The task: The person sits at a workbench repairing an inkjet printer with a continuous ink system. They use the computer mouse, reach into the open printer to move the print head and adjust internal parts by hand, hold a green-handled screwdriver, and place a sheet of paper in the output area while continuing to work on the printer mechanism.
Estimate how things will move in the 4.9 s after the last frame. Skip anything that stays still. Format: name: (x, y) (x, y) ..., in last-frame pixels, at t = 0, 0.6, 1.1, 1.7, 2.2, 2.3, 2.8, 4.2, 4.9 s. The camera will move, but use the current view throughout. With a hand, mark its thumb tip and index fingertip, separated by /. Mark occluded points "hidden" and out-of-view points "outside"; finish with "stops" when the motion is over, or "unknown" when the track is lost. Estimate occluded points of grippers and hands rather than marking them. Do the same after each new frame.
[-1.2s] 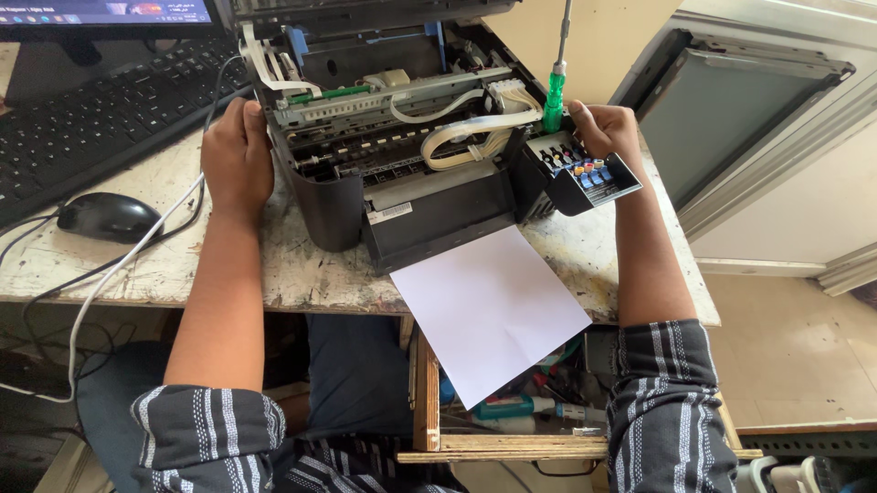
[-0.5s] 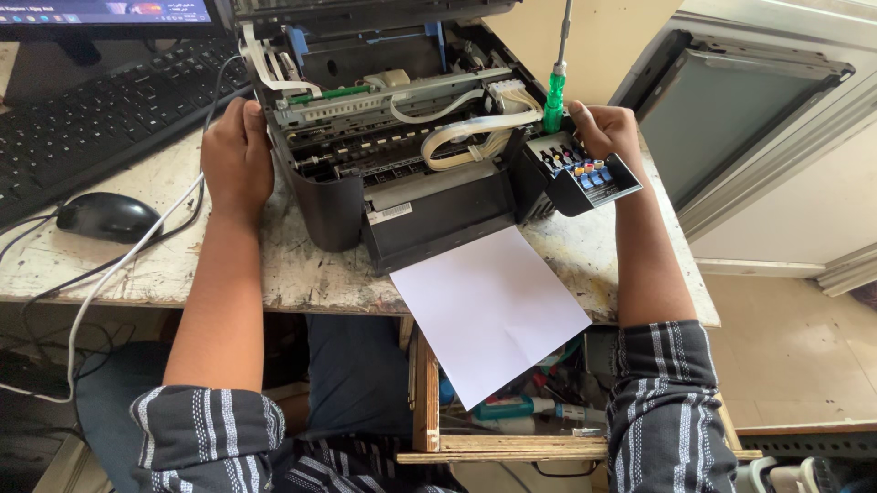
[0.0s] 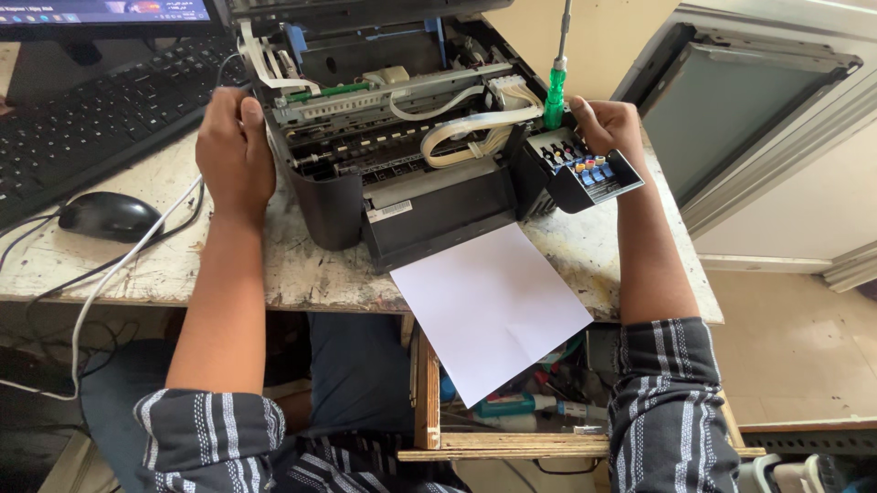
left hand: (249, 95)/(250, 108) (346, 206)/(319, 139) (364, 203)/(336, 156) (361, 200)/(328, 166) stops
right hand: (574, 99)/(572, 113) (586, 88)/(568, 86) (618, 60)/(616, 65) (569, 65)/(549, 59) (603, 66)/(573, 54) (596, 68)/(570, 51) (596, 56)/(576, 53) (589, 12)/(533, 61) (577, 15)/(528, 70)

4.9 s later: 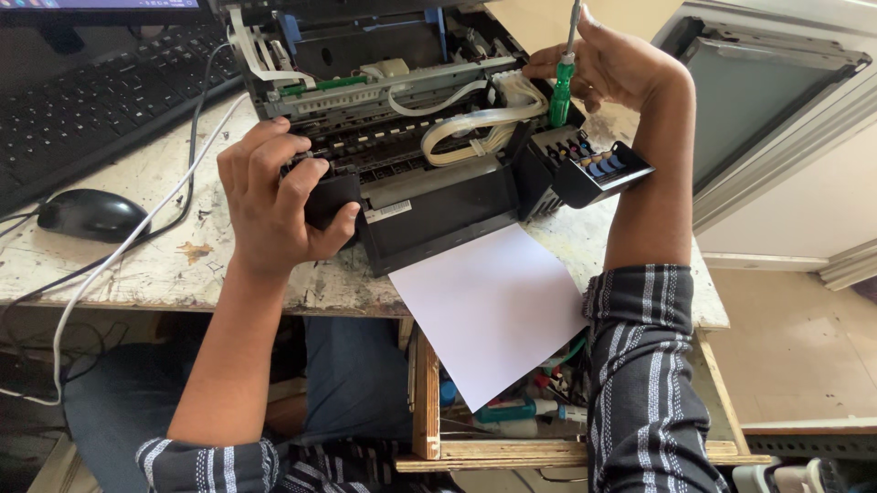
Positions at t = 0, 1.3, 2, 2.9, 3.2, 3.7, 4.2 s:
right hand: (586, 5)/(532, 62) (542, 51)/(514, 76) (554, 33)/(506, 75) (535, 43)/(502, 80) stops

